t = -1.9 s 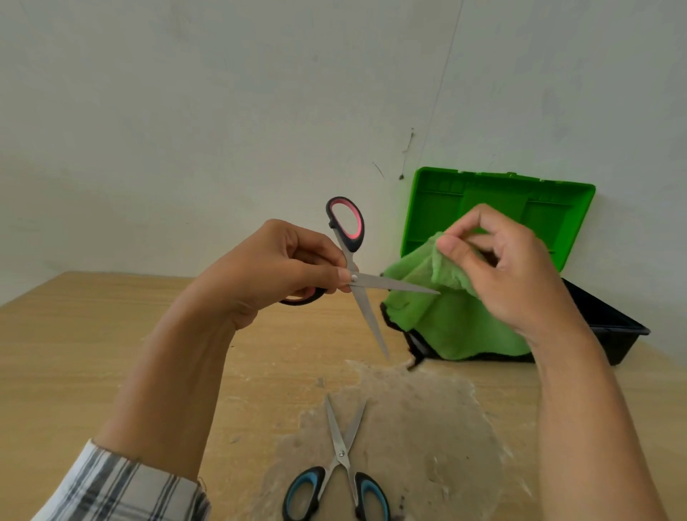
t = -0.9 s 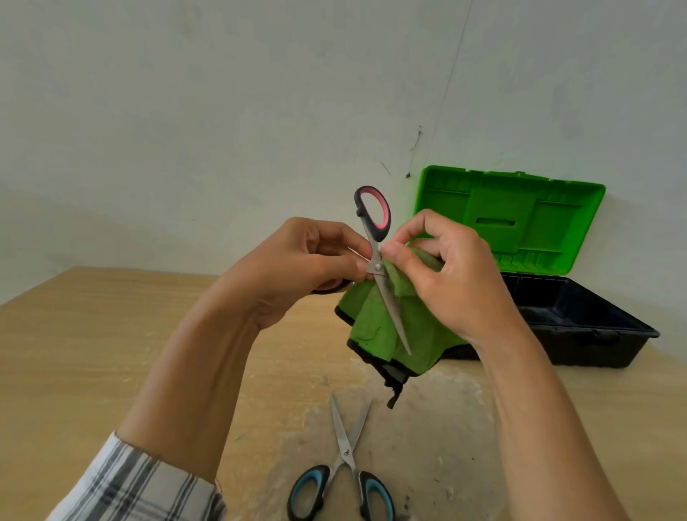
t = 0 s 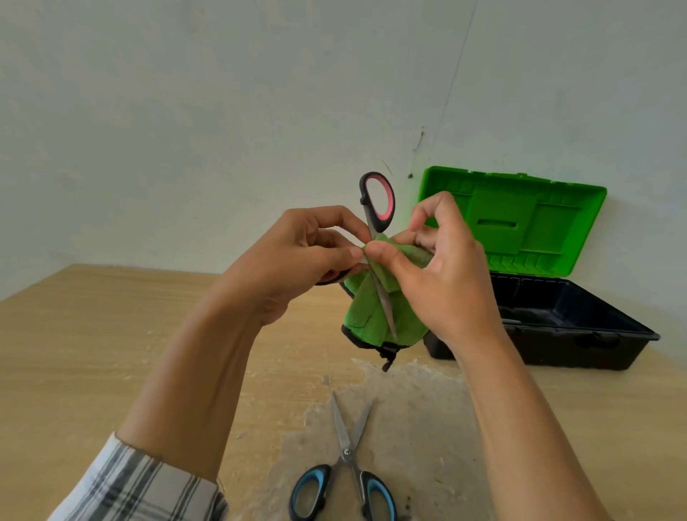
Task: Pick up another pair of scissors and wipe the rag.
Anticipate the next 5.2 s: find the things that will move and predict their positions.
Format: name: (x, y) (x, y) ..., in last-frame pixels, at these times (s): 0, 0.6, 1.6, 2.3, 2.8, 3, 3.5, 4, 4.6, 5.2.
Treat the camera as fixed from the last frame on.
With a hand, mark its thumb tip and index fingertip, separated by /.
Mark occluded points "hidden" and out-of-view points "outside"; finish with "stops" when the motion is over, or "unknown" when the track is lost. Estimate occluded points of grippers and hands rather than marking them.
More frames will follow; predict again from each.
black and pink scissors: (372, 258) (382, 265) (400, 238) (381, 265) (356, 243) (358, 246) (366, 245) (374, 249) (362, 268) (357, 289)
green rag with black trim: (386, 301) (405, 305) (459, 333) (439, 334) (471, 342) (479, 321) (424, 314) (423, 324) (466, 311) (447, 313)
left hand: (360, 252)/(368, 248) (367, 259)/(381, 252) (383, 260)/(376, 209) (389, 269)/(397, 251) (356, 247)/(352, 239) (361, 247)/(354, 240) (366, 237)/(364, 236) (359, 229)/(367, 236) (361, 266)/(360, 264) (359, 284)/(356, 281)
right hand: (365, 243)/(411, 231) (378, 253)/(421, 232) (459, 260)/(454, 248) (428, 265)/(427, 266) (472, 275)/(467, 273) (479, 254)/(484, 258) (398, 243)/(404, 241) (389, 266)/(412, 259) (467, 234)/(470, 241) (434, 235)/(438, 239)

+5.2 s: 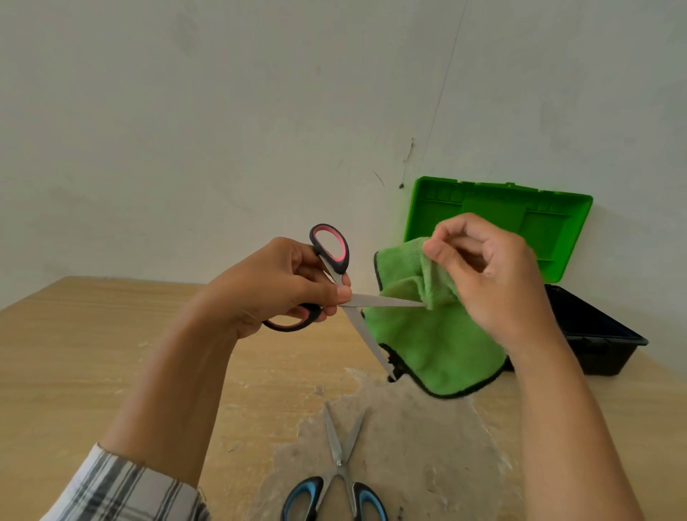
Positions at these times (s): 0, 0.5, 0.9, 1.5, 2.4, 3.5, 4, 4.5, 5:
black and pink scissors: (347, 300) (351, 310) (360, 303) (365, 300) (352, 233) (396, 243) (406, 249) (399, 237) (402, 237)
green rag with black trim: (435, 322) (449, 336) (413, 353) (417, 354) (393, 324) (421, 333) (421, 340) (417, 320) (407, 334)
left hand: (349, 295)/(346, 292) (353, 305)/(352, 301) (359, 293)/(353, 285) (369, 287)/(368, 271) (342, 227)/(333, 220) (369, 256)/(377, 259) (381, 262)/(386, 268) (376, 252)/(376, 260) (381, 252)/(375, 264)
right hand: (421, 246)/(426, 250) (440, 240)/(442, 247) (370, 304)/(374, 300) (361, 299)/(395, 266) (427, 239)/(441, 237) (417, 237)/(420, 241) (406, 248)/(439, 244) (397, 244)/(419, 237) (400, 241)/(424, 251)

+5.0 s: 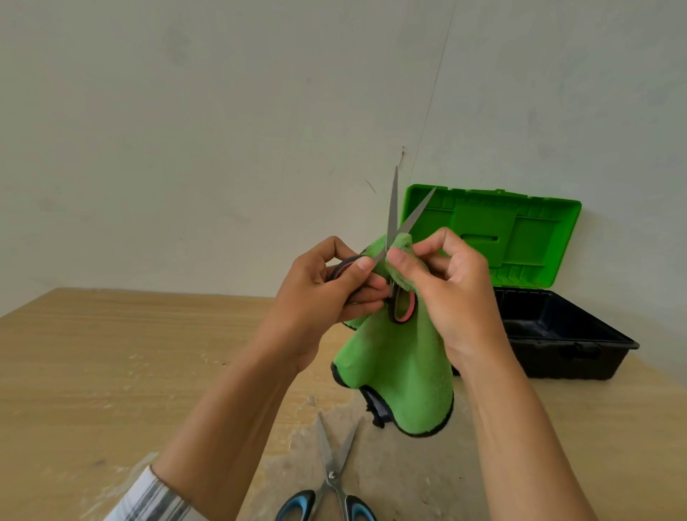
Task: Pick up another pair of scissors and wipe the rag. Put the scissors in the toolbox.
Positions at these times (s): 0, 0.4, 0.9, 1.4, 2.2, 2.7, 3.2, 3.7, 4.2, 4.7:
black and pink scissors: (390, 246) (397, 236) (410, 250) (398, 236) (391, 257) (445, 254) (486, 284) (462, 331) (463, 332) hidden
green rag with black trim: (397, 344) (413, 352) (401, 339) (415, 346) (415, 367) (521, 385) (561, 440) (556, 443) (555, 443) (540, 430)
left hand: (369, 262)/(364, 274) (365, 253)/(373, 264) (376, 267)/(387, 317) (358, 268)/(378, 272) (371, 262)/(388, 267) (483, 316)/(428, 296) (499, 305)/(465, 285) (460, 333)/(448, 322) (461, 331)/(454, 312) (433, 340)/(426, 319)
right hand: (389, 250)/(412, 260) (444, 239)/(443, 253) (418, 241)/(435, 257) (384, 254)/(409, 258) (394, 258)/(425, 263) (496, 279)/(519, 280) (500, 377)/(517, 365) (501, 382)/(511, 372) (506, 378)/(512, 371) (489, 354)/(493, 345)

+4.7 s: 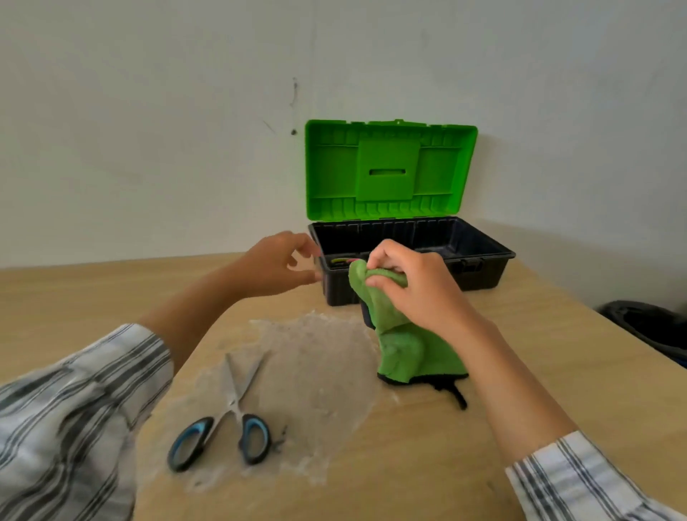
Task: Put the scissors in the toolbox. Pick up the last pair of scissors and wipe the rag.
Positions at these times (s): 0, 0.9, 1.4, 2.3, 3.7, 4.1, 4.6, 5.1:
black and blue scissors: (234, 404) (230, 370) (197, 245) (197, 215) (181, 206) (160, 230) (183, 251) (189, 242)
green rag with black trim: (406, 335) (314, 367) (274, 306) (204, 285) (241, 298) (280, 276) (254, 301) (279, 304)
left hand: (322, 273)/(319, 255) (211, 381)/(209, 383) (190, 246)/(183, 254) (190, 219)/(184, 228) (169, 208)/(151, 190) (140, 230)/(148, 205) (174, 250)/(168, 218) (177, 241)/(174, 203)
right hand: (366, 278)/(369, 270) (263, 307)/(265, 296) (251, 222)/(263, 216) (224, 185)/(239, 191) (237, 204)/(273, 176) (284, 192)/(286, 176) (230, 233)/(199, 217) (219, 235)/(228, 222)

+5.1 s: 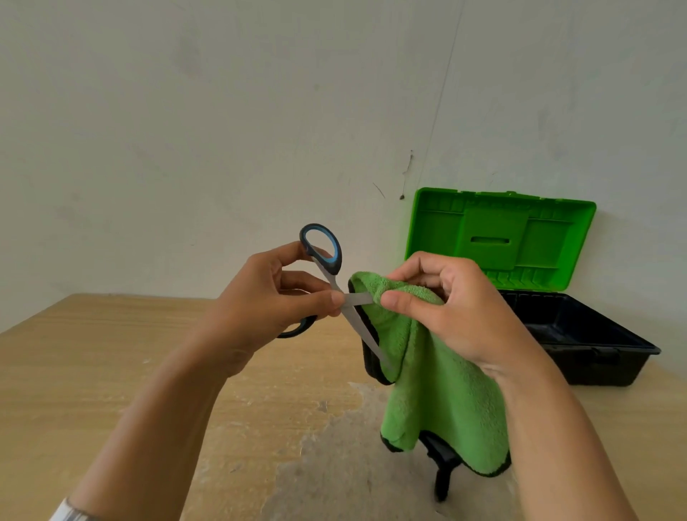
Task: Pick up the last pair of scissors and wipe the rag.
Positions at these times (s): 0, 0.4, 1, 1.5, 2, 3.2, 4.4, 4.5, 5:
black and blue scissors: (342, 301) (326, 300) (334, 304) (353, 306) (344, 299) (338, 267) (347, 302) (356, 303) (361, 298)
green rag with black trim: (435, 381) (453, 380) (417, 391) (417, 386) (413, 380) (404, 377) (467, 350) (460, 351) (416, 370)
left hand: (343, 300)/(335, 262) (326, 297)/(319, 263) (334, 301)/(325, 265) (350, 307)/(342, 266) (342, 297)/(338, 261) (331, 270)/(304, 239) (351, 304)/(332, 305) (362, 304)/(340, 304) (368, 295)/(343, 295)
right hand: (375, 297)/(382, 285) (413, 291)/(419, 285) (359, 297)/(360, 294) (362, 277)/(383, 294) (348, 293)/(361, 296) (382, 270)/(388, 279) (453, 248)/(459, 248) (424, 255)/(428, 253) (364, 299)/(377, 295)

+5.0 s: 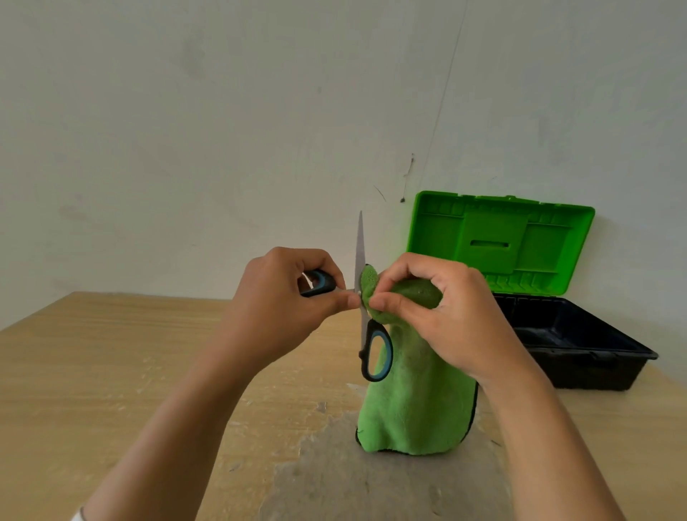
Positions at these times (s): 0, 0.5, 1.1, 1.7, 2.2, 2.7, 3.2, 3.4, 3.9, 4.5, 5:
black and blue scissors: (362, 299) (367, 299) (377, 303) (375, 302) (368, 298) (367, 348) (367, 362) (365, 325) (355, 289) (362, 308) (366, 302)
green rag with black trim: (415, 371) (419, 373) (423, 375) (432, 374) (448, 376) (453, 357) (425, 404) (423, 391) (393, 395) (448, 379) (426, 372)
left hand: (369, 295)/(345, 295) (375, 297)/(350, 297) (383, 302)/(358, 302) (380, 301)/(357, 303) (372, 298)/(352, 298) (371, 352)/(354, 342) (369, 364)/(360, 337) (358, 310)/(345, 278) (352, 298)/(352, 281) (363, 311)/(363, 296) (367, 302)/(366, 287)
right hand: (365, 300)/(378, 296) (375, 294)/(374, 279) (380, 301)/(379, 279) (393, 291)/(390, 276) (429, 286)/(425, 273) (467, 248)/(464, 236) (407, 296)/(415, 288) (417, 275)/(430, 274) (422, 278)/(426, 274) (382, 279)/(379, 261) (355, 283)/(374, 275)

